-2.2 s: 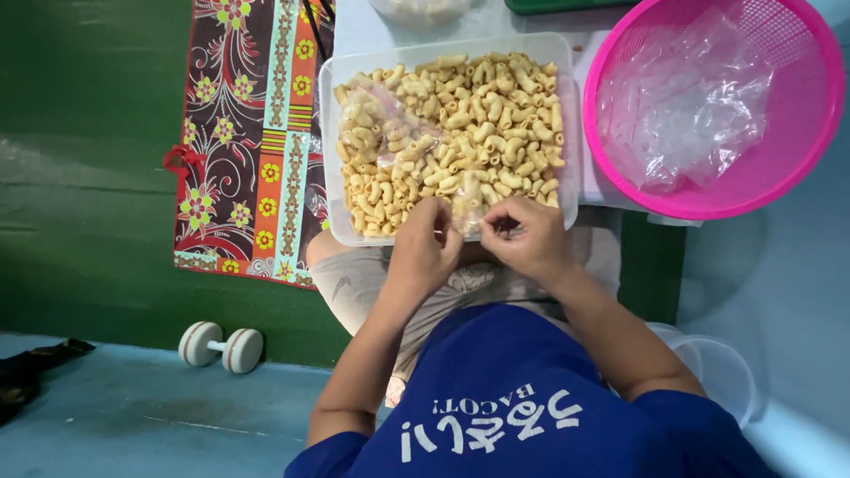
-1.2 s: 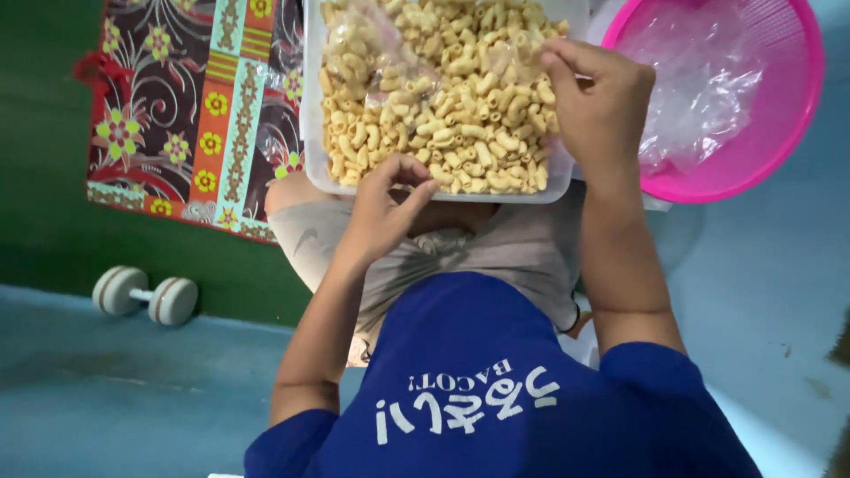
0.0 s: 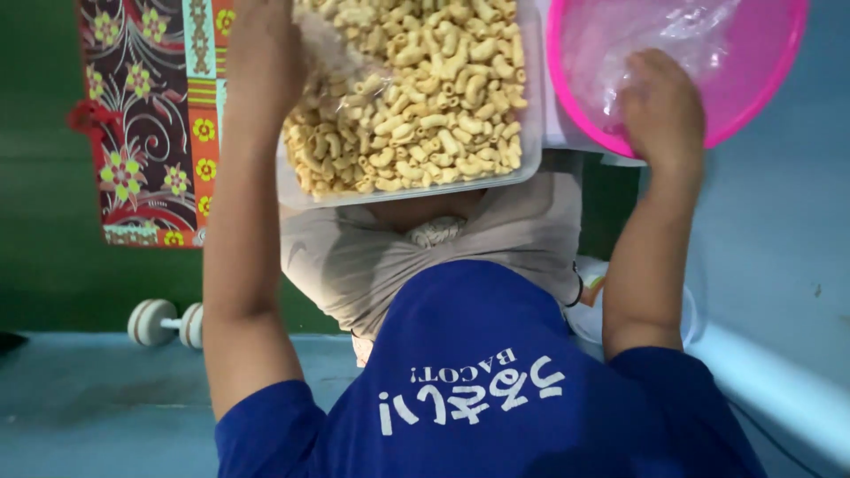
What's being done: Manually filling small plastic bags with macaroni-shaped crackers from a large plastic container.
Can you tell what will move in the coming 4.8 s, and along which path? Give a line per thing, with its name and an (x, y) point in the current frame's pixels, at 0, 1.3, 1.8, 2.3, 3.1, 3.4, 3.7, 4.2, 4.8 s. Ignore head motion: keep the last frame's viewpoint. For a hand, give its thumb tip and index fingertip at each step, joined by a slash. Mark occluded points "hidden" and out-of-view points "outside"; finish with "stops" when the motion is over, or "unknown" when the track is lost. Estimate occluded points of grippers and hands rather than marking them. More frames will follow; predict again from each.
small clear cracker bag: (323, 46) (432, 157) (433, 161) (430, 165) (423, 67) (466, 47) hidden hidden hidden
small clear cracker bag: hidden hidden hidden hidden (350, 92) (339, 104) (338, 129) (411, 162) (433, 163)
left hand: (283, 40)/outside (449, 198)/(436, 191) (424, 183)/(416, 191) (413, 177)/(407, 178) (359, 120)/(337, 102) (333, 126)/(317, 117) (328, 159)/(309, 130) (425, 189)/(394, 143) (424, 184)/(419, 177)
right hand: (635, 88)/(638, 54) (444, 184)/(445, 173) (448, 174)/(451, 172) (456, 168)/(466, 128) (447, 33)/(436, 15) outside (693, 11)/outside (425, 152)/(430, 141) (422, 179)/(436, 165)

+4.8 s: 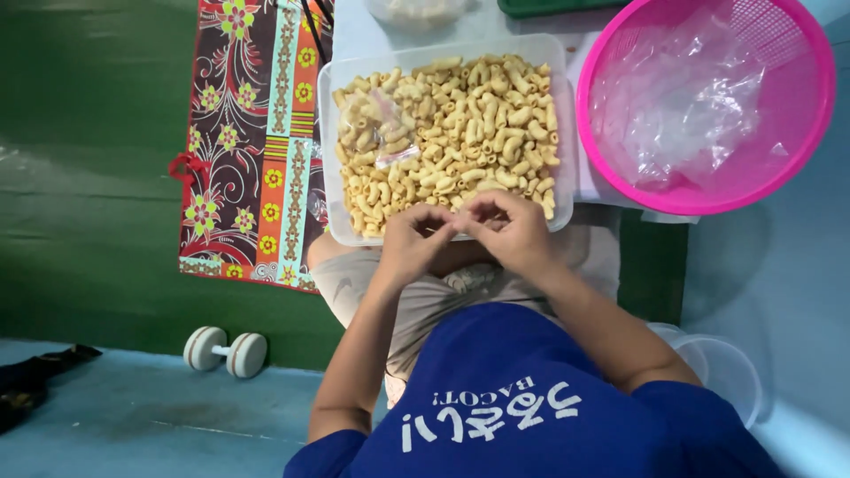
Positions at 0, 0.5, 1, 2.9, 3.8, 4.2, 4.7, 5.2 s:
left hand: (459, 226)/(454, 220) (452, 221)/(448, 228) (444, 220)/(434, 208) unknown
right hand: (458, 221)/(471, 210) (474, 220)/(478, 217) (481, 206)/(478, 187) (740, 112)/(771, 92) (466, 223)/(470, 198) (462, 237)/(468, 221) (474, 222)/(475, 218) (498, 203)/(485, 194)

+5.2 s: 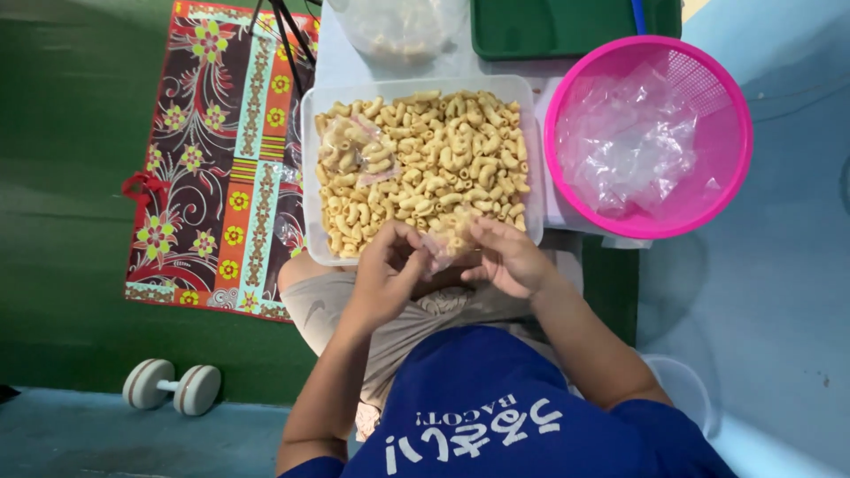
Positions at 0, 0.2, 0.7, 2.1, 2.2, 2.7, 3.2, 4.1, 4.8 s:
small clear cracker bag: (449, 238) (462, 219) (454, 132) hidden hidden hidden hidden hidden hidden
small clear cracker bag: hidden hidden hidden (412, 194) (417, 209) (424, 228) (428, 219) (425, 226) (441, 155)
left hand: (426, 252)/(419, 248) (425, 245)/(416, 235) (414, 258)/(410, 253) (395, 199)/(397, 185) (404, 213)/(404, 192) (417, 237)/(417, 220) (436, 249)/(428, 247) (413, 235)/(408, 232) (370, 183)/(369, 164)
right hand: (477, 228)/(464, 220) (492, 211)/(499, 204) (474, 113)/(475, 101) (426, 206)/(431, 183) (425, 201)/(430, 191) (429, 226)/(428, 223) (429, 245)/(433, 233) (438, 236)/(445, 230) (466, 158)/(467, 141)

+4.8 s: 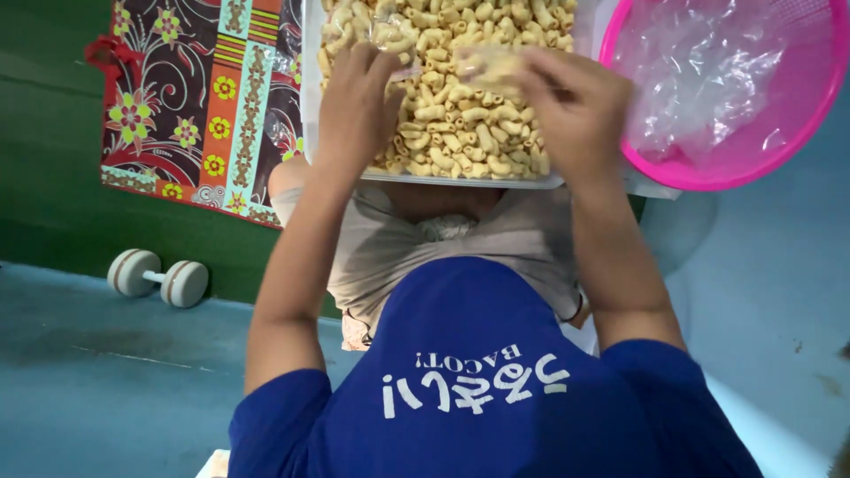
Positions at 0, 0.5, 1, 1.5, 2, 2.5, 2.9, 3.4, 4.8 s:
small clear cracker bag: (394, 42) (381, 40) (385, 92) (410, 129) (476, 160) (474, 154) (478, 147) (473, 56) hidden
small clear cracker bag: (345, 27) (345, 27) (345, 27) (345, 27) (345, 27) (345, 27) (345, 27) (345, 27) (445, 117)
left hand: (394, 92)/(396, 68) (371, 62)/(369, 55) (364, 119)/(360, 96) (395, 156)/(394, 153) (475, 199)/(463, 194) (449, 174)/(439, 180) (431, 164)/(415, 154) (402, 161)/(392, 152) (417, 125)/(411, 123)
right hand: (521, 73)/(528, 49) (507, 42)/(508, 34) (730, 44)/(779, 39) (638, 98)/(666, 51) (470, 189)/(475, 177) (482, 169)/(496, 136) (505, 142)/(509, 119) (507, 52)/(513, 32) (476, 127)/(478, 115)

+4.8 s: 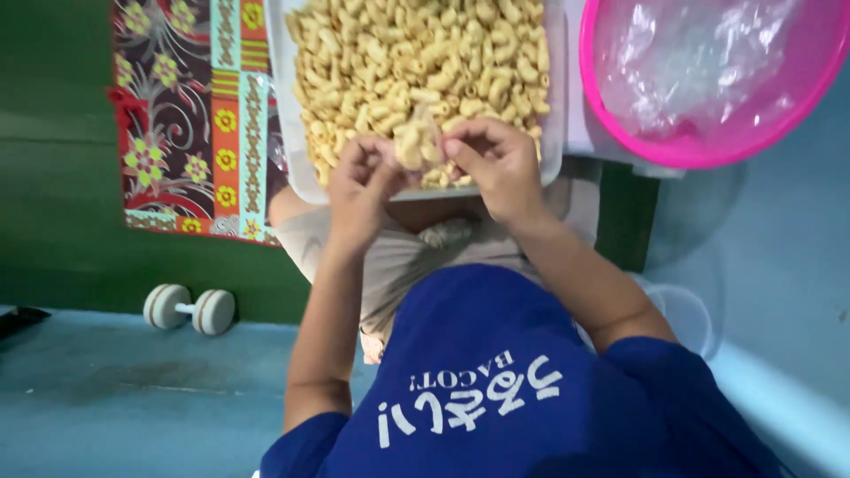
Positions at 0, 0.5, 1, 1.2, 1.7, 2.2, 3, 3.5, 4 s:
small clear cracker bag: (417, 141) (441, 173) (451, 182) (448, 187) (447, 184) (443, 193) (411, 48) (473, 50) (519, 71)
left hand: (390, 153)/(385, 150) (415, 179)/(406, 151) (448, 202)/(444, 197) (464, 213)/(455, 208) (436, 196)/(431, 205) (420, 200)/(403, 195) (414, 221)/(410, 220) (415, 202)/(406, 202) (464, 176)/(457, 169)
right hand: (447, 147)/(449, 134) (445, 166)/(447, 154) (454, 188)/(471, 181) (446, 213)/(452, 200) (464, 190)/(465, 191) (469, 180)/(464, 169) (433, 29)/(427, 14) (500, 9)/(512, 15) (561, 30)/(578, 33)

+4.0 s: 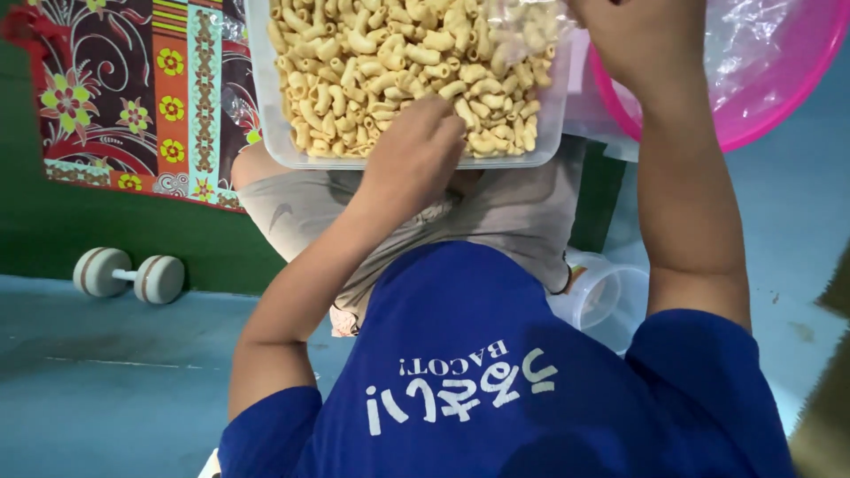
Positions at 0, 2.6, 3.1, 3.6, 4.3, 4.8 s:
handful of filled cracker bags: hidden hidden hidden outside (428, 99) (428, 99)
right hand: outside (494, 20)/outside (482, 32)/outside outside outside (498, 26)/outside

